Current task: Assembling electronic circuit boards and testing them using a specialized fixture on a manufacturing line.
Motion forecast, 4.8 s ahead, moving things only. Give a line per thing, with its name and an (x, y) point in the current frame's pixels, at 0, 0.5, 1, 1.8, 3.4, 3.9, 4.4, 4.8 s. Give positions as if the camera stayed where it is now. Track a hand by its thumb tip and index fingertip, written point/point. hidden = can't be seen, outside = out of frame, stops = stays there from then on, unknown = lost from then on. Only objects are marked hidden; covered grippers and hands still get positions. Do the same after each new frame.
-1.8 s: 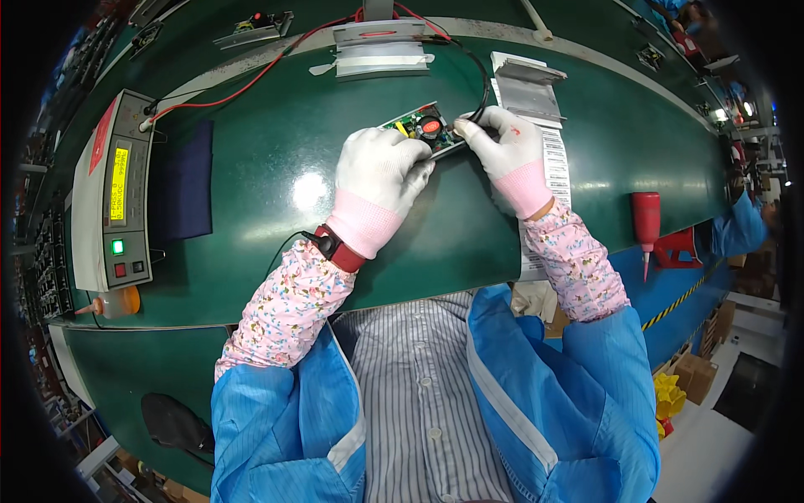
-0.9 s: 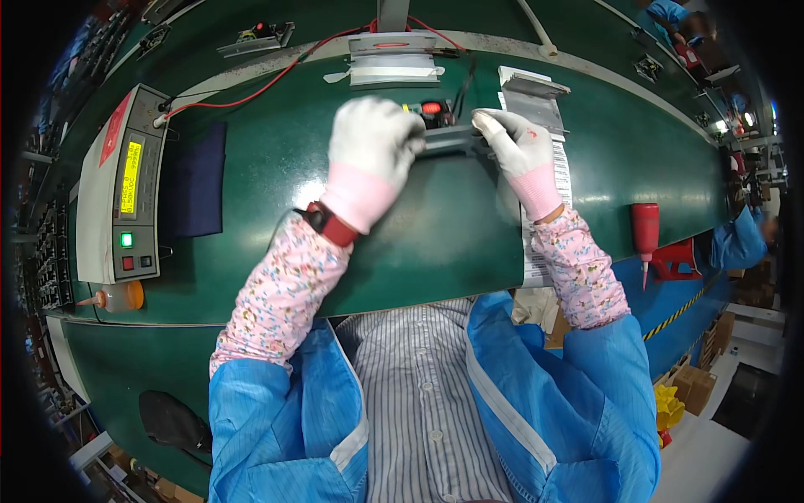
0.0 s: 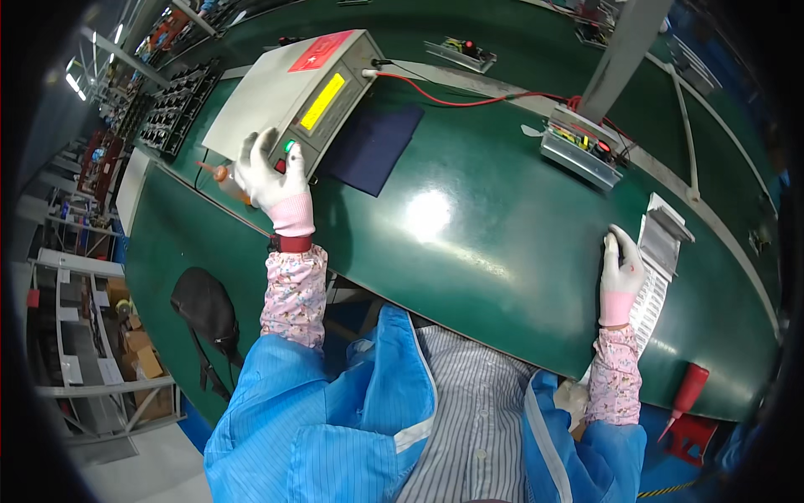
left hand: (299, 145)/(279, 128) (481, 190)/(478, 160) (586, 266)/(595, 249) (585, 267)/(593, 253) unknown
right hand: (611, 242)/(612, 230) (688, 200)/(693, 182) unknown

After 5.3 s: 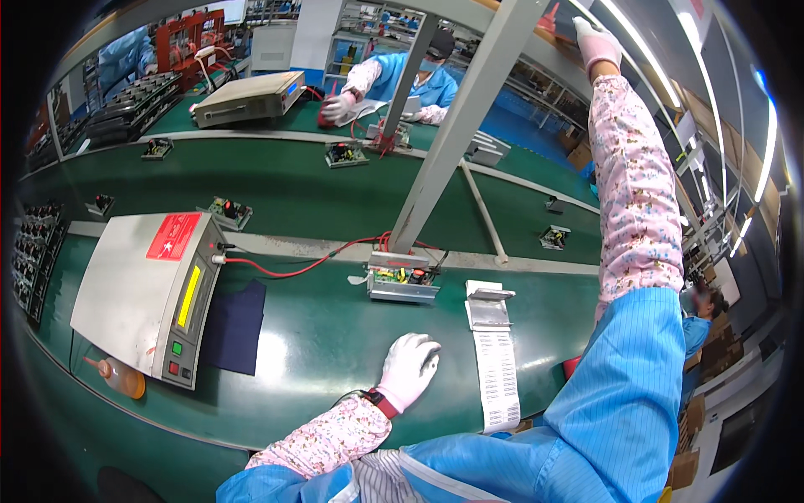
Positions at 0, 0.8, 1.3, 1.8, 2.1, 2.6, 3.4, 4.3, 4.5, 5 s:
green circuit board on aluminium bracket: (554, 236) hidden hidden hidden hidden hidden (528, 234) (451, 319) (407, 356) (424, 358)
small white barcode label: hidden hidden hidden hidden (509, 413) (532, 384) (537, 214) (478, 244) (403, 299) (437, 346)
left hand: (435, 359)/(436, 348) (433, 363)/(435, 352) (444, 377)/(448, 362) (498, 414)/(500, 405) (499, 412)/(497, 401) (484, 402)/(481, 386) (488, 400)/(491, 389) (500, 399)/(504, 389) (492, 395)/(501, 384) (422, 345)/(421, 339)
right hand: (571, 17)/(586, 30) (549, 250)/(552, 234) (515, 421)/(525, 411) (520, 420)/(522, 402) (517, 424)/(520, 410) (542, 388)/(537, 383) (533, 235)/(541, 215) (479, 308)/(496, 258) (437, 351)/(423, 305) (456, 339)/(452, 343)

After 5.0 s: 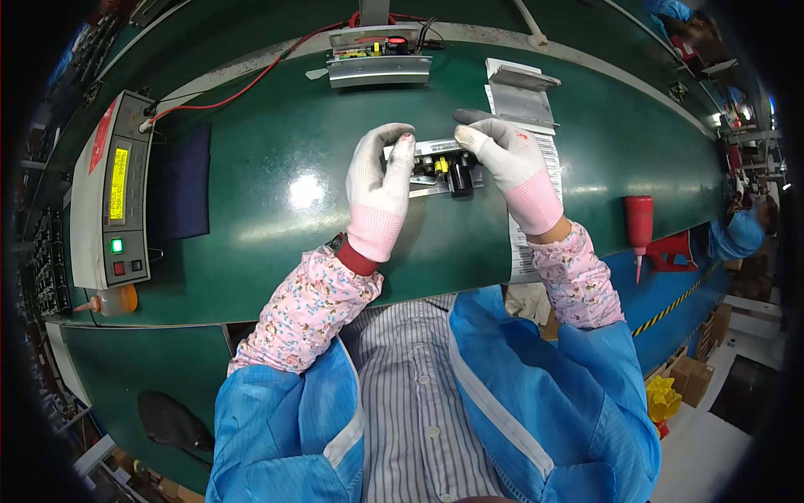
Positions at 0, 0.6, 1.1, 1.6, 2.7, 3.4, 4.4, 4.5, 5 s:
green circuit board on aluminium bracket: (437, 169) (434, 171) (436, 170) (436, 168) (420, 132) (431, 137) (421, 130) stops
red glue squeeze bottle: (638, 224) (638, 224) (638, 224) (638, 224) (640, 209) (524, 195) (598, 199) (587, 207) (563, 201)
small white barcode label: (435, 146) (436, 148) (441, 147) (441, 147) hidden (455, 106) hidden hidden hidden
left hand: (409, 146)/(409, 137) (415, 147)/(416, 141) (420, 149)/(417, 142) (411, 142)/(404, 128) (424, 179)/(433, 164) (440, 192)/(436, 166) (427, 163)/(435, 144) stops
right hand: (461, 134)/(461, 143) (458, 134)/(458, 143) (470, 143)/(475, 125) (495, 159)/(499, 123) (627, 210)/(645, 207) (477, 220)/(541, 149) (614, 204)/(601, 160) (577, 209)/(597, 165) (535, 211)/(576, 172)

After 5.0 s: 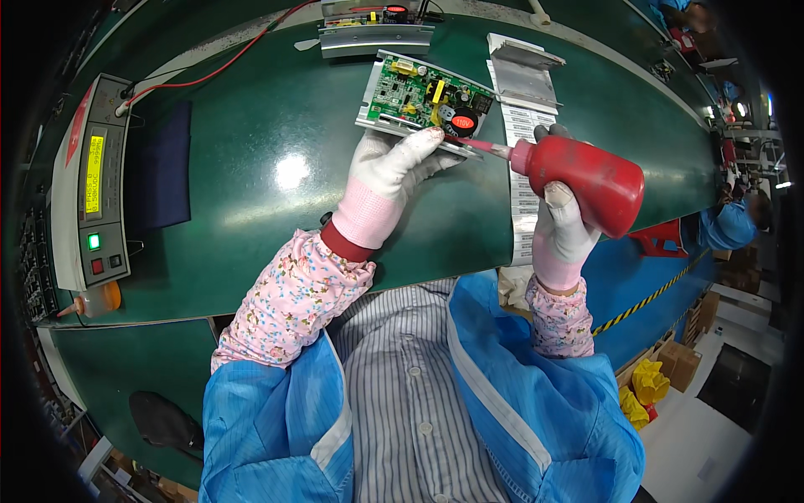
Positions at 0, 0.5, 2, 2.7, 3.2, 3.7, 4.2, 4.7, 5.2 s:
green circuit board on aluminium bracket: (427, 103) (420, 95) (428, 125) (418, 172) (424, 184) (432, 191) (436, 155) (428, 165) (428, 165)
red glue squeeze bottle: (578, 181) (576, 159) (634, 210) (617, 145) (624, 145) (616, 132) (645, 209) stops
black test lead with clip: (423, 9) (423, 9) (423, 9) (423, 9) (423, 9) (423, 9) (423, 9) (423, 9) outside
left hand: (427, 136)/(430, 113) (410, 135)/(422, 98) (413, 175)/(431, 124) (391, 96)/(454, 135) (408, 122)/(454, 154) (418, 137)/(446, 160) (423, 124)/(421, 118) (371, 74)/(344, 38) (395, 42)/(395, 6)
right hand: (543, 191)/(586, 152) (588, 170)/(564, 129) (570, 188)/(635, 160) (593, 155)/(598, 114) (595, 159)/(606, 123) (596, 135)/(600, 114) (635, 204)/(644, 200) (539, 90)/(539, 81) (426, 6)/(438, 6)

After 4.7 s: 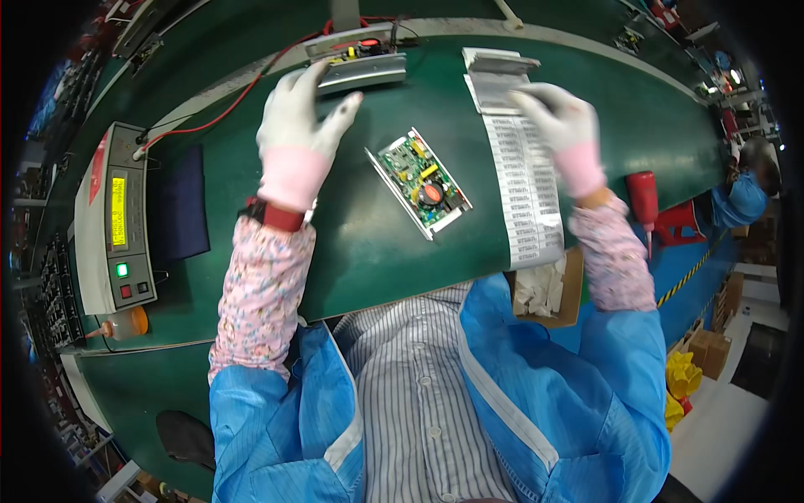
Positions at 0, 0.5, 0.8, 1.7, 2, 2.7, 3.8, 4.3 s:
green circuit board on aluminium bracket: (359, 64) (369, 58) (318, 26) (201, 64) stops
green circuit board on aluminium bracket: (418, 182) (418, 182) (418, 182) (421, 175) (406, 134) (405, 135) (362, 62) (362, 62)
black test lead with clip: (394, 33) (404, 17) (436, 65) (440, 77) (460, 107) (446, 104) hidden (402, 28)
left hand: (359, 106)/(332, 76) (381, 72)/(376, 38) (325, 51)/(307, 23) (406, 200)/(411, 175) (413, 171)/(408, 157) (413, 168)/(408, 155) (160, 190)/(130, 187) (128, 259)/(106, 263)
right hand: (517, 97)/(518, 88) (403, 34)/(414, 32) (433, 83)/(438, 81) (435, 94)/(442, 94) (449, 118)/(455, 128) (443, 122)/(454, 126) (453, 126)/(450, 112) (468, 124)/(464, 109)

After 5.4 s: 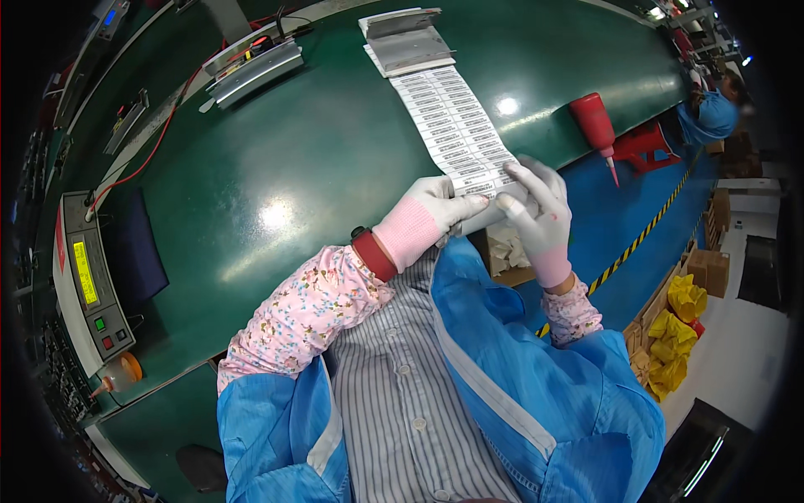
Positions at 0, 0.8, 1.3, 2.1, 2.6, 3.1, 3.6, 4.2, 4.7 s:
green circuit board on aluminium bracket: outside outside outside outside outside (246, 137) (259, 134) stops
small white barcode label: hidden (509, 119) outside outside outside (289, 79) (320, 112) (328, 108) (328, 107)
left hand: (480, 193)/(484, 194) (448, 192)/(427, 192) (466, 180)/(462, 156) (458, 179)/(466, 157) (471, 184)/(474, 157) (277, 127)/(274, 108) (295, 122)/(299, 116) (308, 121)/(304, 117) (303, 118)/(290, 110)
right hand: (502, 199)/(508, 164) (522, 135)/(517, 123) (474, 19)/(489, 5) outside (374, 18)/outside (319, 110)/(295, 72) (335, 92)/(343, 101) (350, 104)/(347, 80) (380, 98)/(360, 58)

